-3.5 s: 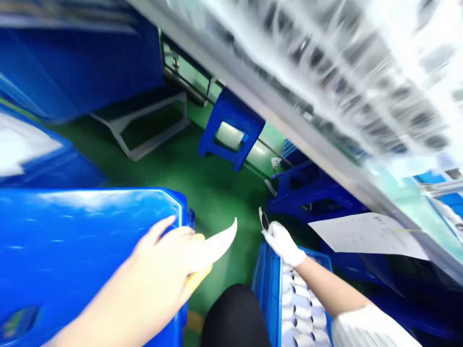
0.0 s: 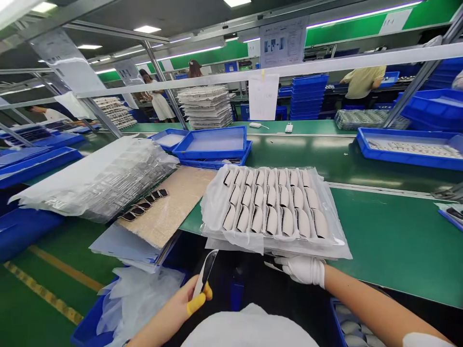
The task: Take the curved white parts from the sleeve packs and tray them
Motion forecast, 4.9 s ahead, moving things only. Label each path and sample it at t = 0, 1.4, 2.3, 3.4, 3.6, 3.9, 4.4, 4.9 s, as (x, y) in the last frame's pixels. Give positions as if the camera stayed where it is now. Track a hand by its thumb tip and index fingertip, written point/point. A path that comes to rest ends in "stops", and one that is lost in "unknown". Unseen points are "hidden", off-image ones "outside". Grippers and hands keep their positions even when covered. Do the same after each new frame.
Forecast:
curved white part: (205, 273) (246, 228) (258, 244) (256, 247) (253, 247) (249, 250) (248, 244) (252, 250)
curved white part: (273, 266) (253, 266) (260, 252) hidden hidden hidden hidden hidden
left hand: (209, 287)/(212, 288) (251, 243)/(252, 238) (258, 257)/(261, 268) (251, 235)/(260, 269) (249, 231)/(261, 255) (253, 240)/(262, 252) (243, 235)/(257, 248) (247, 241)/(262, 255)
right hand: (289, 276)/(279, 275) (253, 249)/(258, 253) (262, 243)/(259, 244) (249, 262)/(252, 227) (248, 261)/(250, 226) (238, 269)/(246, 227) (237, 276)/(247, 231) (282, 215)/(288, 204)

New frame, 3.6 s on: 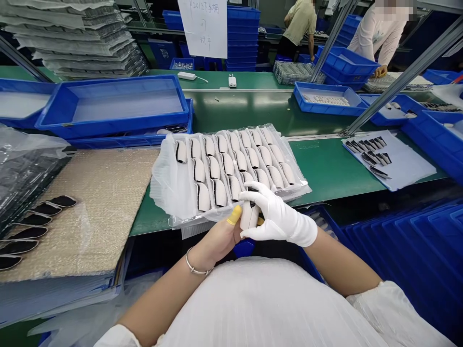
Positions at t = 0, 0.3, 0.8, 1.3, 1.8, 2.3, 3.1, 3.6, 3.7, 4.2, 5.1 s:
left hand: (241, 203)/(258, 219) (248, 210)/(258, 217) (235, 209)/(251, 215) (241, 213)/(257, 219) (241, 210)/(255, 217) stops
right hand: (247, 230)/(239, 197) (242, 243)/(239, 199) (243, 249)/(240, 204) (267, 175)/(268, 163) (246, 212)/(249, 205) (248, 205)/(248, 207) (246, 212)/(248, 206) (250, 201)/(252, 211) (252, 198)/(254, 211) (244, 221)/(247, 211) (248, 214)/(249, 207)

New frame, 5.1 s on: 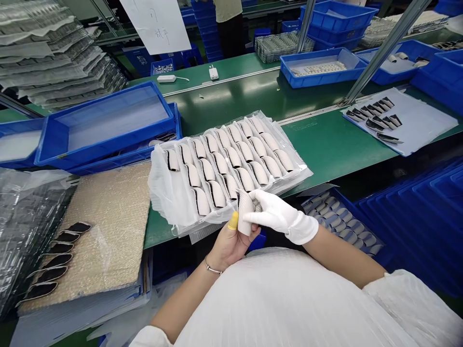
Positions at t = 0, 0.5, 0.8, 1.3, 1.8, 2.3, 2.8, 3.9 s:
curved white part: (245, 213) (253, 213) (251, 217) (249, 218) (245, 213) (248, 215) (224, 214) (204, 233)
left hand: (239, 210)/(251, 213) (246, 211)/(256, 211) (249, 215)/(256, 214) (248, 216)/(253, 213) (236, 211)/(253, 214) (238, 212)/(253, 214) (214, 215)/(236, 216) (189, 234)/(215, 229)
right hand: (244, 214)/(246, 206) (248, 195)/(253, 196) (247, 197)/(251, 198) (242, 195)/(249, 201) (249, 190)/(246, 187) (247, 188)/(247, 188) (229, 191)/(225, 189) (200, 209)/(203, 199)

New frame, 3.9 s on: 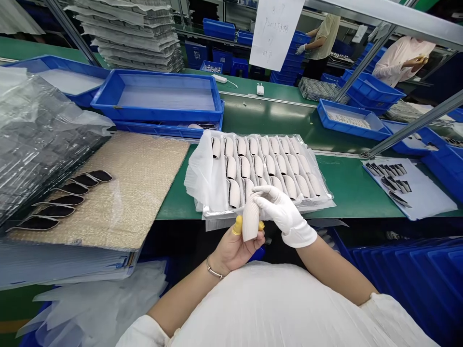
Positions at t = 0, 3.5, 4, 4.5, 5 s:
blue tray of white parts: (327, 249) hidden (344, 263) (359, 275) outside
left hand: (240, 215)/(259, 220) (295, 234)/(292, 233) (307, 230)/(299, 227) (323, 241)/(318, 239) (376, 268)/(366, 261)

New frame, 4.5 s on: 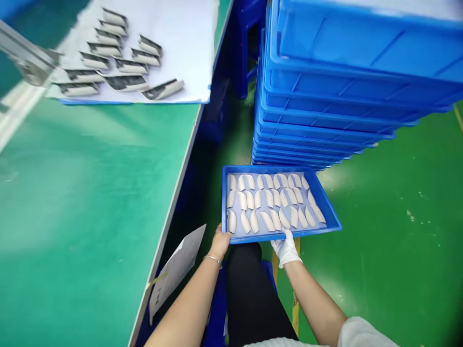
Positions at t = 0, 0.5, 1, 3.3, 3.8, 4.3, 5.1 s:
blue tray of white parts: (276, 203) (380, 263) hidden hidden hidden hidden hidden
left hand: (232, 225)/(230, 225) (267, 271)/(256, 257) unknown
right hand: (282, 229)/(281, 230) (366, 299)/(360, 298) outside unknown

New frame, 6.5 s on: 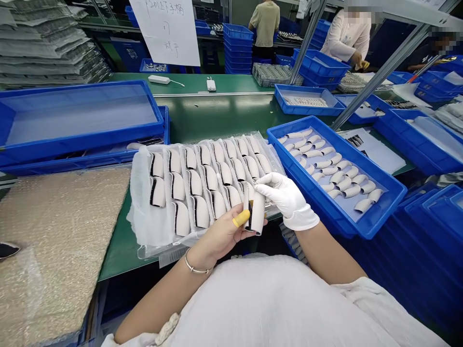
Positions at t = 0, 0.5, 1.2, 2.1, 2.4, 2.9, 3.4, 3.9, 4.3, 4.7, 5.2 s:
pair of curved white parts: (254, 209) (254, 210) (253, 210) (249, 206) (247, 209) (248, 208) (244, 208) (251, 214) (245, 211) (233, 217) (166, 217)
left hand: (250, 209)/(259, 208) (253, 213)/(261, 209) (261, 216)/(259, 207) (241, 204)/(254, 211) (244, 201)/(251, 207) (242, 197)/(253, 204) (240, 205)/(251, 214) (245, 211)/(251, 210) (244, 211)/(244, 209) (233, 211)/(235, 213) (145, 236)/(144, 229)
right hand: (256, 185)/(258, 186) (254, 187)/(255, 188) (252, 188)/(256, 198) (245, 213)/(250, 171) (243, 239)/(241, 186) (242, 225)/(241, 192) (244, 237)/(244, 198) (249, 191)/(253, 188) (250, 186)/(250, 197) (230, 196)/(239, 204) (153, 203)/(176, 204)

